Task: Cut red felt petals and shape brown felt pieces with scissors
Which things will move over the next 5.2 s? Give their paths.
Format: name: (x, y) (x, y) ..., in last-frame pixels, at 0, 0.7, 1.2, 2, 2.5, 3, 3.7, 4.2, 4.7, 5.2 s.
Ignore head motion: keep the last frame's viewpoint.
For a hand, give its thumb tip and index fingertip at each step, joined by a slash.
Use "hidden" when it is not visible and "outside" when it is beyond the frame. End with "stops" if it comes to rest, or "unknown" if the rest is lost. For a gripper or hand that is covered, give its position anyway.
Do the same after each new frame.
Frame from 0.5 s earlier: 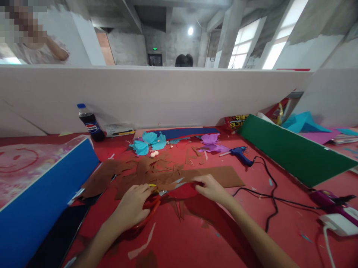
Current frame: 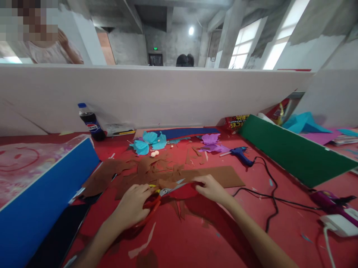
scissors with yellow and red handles: (159, 194) (155, 188) (151, 185) (150, 186) (150, 187) (151, 188) (136, 181) (153, 191) (147, 194) (147, 194)
red felt petal: (183, 191) (183, 189) (185, 185) (188, 177) (188, 179) (188, 179) (182, 180) (177, 182) (171, 187) (167, 190)
left hand: (147, 203)/(159, 191) (149, 196)/(152, 192) (144, 196)/(148, 187) (142, 199)/(153, 183) (141, 200)/(151, 188) (141, 201)/(150, 191) (140, 184)/(134, 187) (154, 195)/(147, 192) (161, 189)/(161, 198) (158, 187)/(157, 198)
right hand: (199, 187)/(192, 189) (199, 185)/(194, 188) (200, 181)/(196, 186) (201, 176)/(200, 179) (199, 178)/(197, 180) (200, 178)/(198, 181) (192, 181)/(190, 183) (186, 187)/(184, 187) (181, 192)/(179, 192) (178, 196)/(173, 198)

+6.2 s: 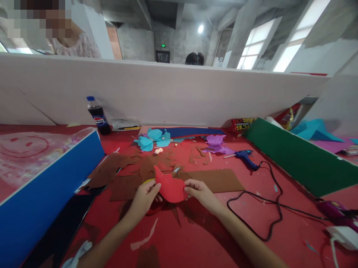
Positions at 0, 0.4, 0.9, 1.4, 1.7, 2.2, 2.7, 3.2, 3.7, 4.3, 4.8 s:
red felt petal: (171, 188) (170, 185) (150, 188) (132, 180) (122, 175) stops
brown felt petal: hidden hidden (183, 180) (185, 180) (182, 183) (189, 191) (187, 187) (187, 188) (184, 187) stops
brown felt petal: hidden hidden hidden (147, 166) (147, 166) (149, 156) (149, 161) (153, 175) stops
left hand: (162, 184)/(161, 192) (162, 183)/(160, 191) (143, 178)/(139, 184) (127, 173)/(127, 167) (141, 177)/(147, 168) (138, 173)/(145, 163) (140, 172)/(142, 164) (145, 176)/(145, 171) (147, 176)/(146, 171) (148, 168)/(146, 166) (149, 168)/(146, 169)
right hand: (185, 188)/(183, 190) (184, 188)/(188, 192) (192, 180)/(196, 185) (194, 181)/(194, 173) (192, 185)/(187, 178) (193, 181)/(195, 184) (194, 178)/(194, 178) (193, 179)/(193, 177) stops

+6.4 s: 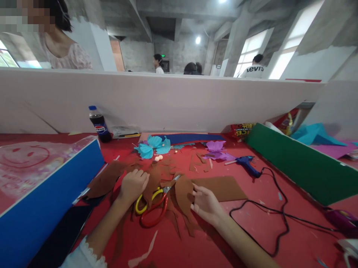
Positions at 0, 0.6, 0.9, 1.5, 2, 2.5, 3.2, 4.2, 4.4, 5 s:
left hand: (148, 176)/(145, 180) (158, 174)/(158, 177) (176, 183)/(175, 190) (179, 184)/(178, 191) (178, 183)/(178, 190) (177, 183)/(176, 189) (177, 183)/(175, 188) (176, 184)/(175, 188) (178, 185)/(178, 187) (181, 185)/(177, 190)

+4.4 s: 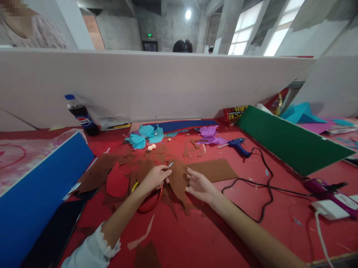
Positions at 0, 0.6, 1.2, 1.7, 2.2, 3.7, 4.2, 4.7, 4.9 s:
left hand: (171, 172)/(172, 174) (174, 172)/(170, 177) (171, 167)/(172, 172) (172, 171)/(173, 168) (171, 169)/(171, 172) (173, 170)/(171, 171) (174, 172)/(173, 164) (172, 170)/(171, 173) (173, 171)/(172, 175)
right hand: (187, 171)/(187, 171) (188, 172)/(188, 168) (184, 171)/(181, 170) (184, 172)/(181, 171) (184, 173)/(184, 174) (184, 172)/(179, 174) (184, 173)/(183, 182) (182, 175)/(184, 184) (183, 173)/(178, 173)

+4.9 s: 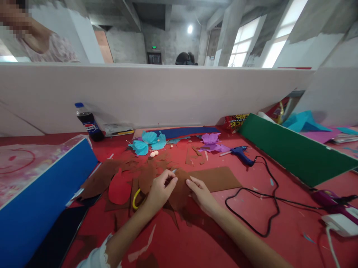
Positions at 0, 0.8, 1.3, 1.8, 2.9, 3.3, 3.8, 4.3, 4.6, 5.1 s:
right hand: (186, 181)/(180, 181) (187, 181)/(185, 189) (187, 181)/(184, 188) (187, 181)/(184, 187) (183, 186)/(179, 191) (184, 185)/(183, 192) (184, 184)/(185, 193) (185, 184)/(183, 190) (185, 183)/(185, 191) (185, 182)/(183, 187)

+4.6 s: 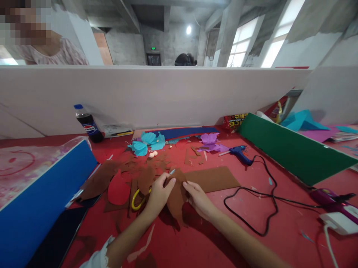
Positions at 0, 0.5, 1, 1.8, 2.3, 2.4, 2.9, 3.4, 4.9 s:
brown felt petal: (176, 197) (176, 196) (177, 195) (180, 190) (179, 187) (179, 187) (179, 187) (184, 183) (194, 177)
brown felt petal: (145, 180) (145, 180) (145, 180) (145, 180) (145, 180) (145, 180) (145, 180) (147, 179) (125, 171)
left hand: (174, 180)/(172, 185) (169, 177)/(172, 181) (170, 177)/(174, 179) (176, 182)/(174, 179) (174, 183)/(174, 183) (174, 183)/(174, 183) (139, 176)/(138, 174) (144, 179)/(145, 172) (119, 161)/(119, 159)
right hand: (183, 183)/(183, 191) (184, 182)/(181, 187) (184, 182)/(179, 181) (188, 177)/(182, 176) (184, 184)/(182, 181) (184, 184)/(181, 182) (185, 183)/(185, 184) (188, 180)/(189, 180) (199, 174)/(197, 173)

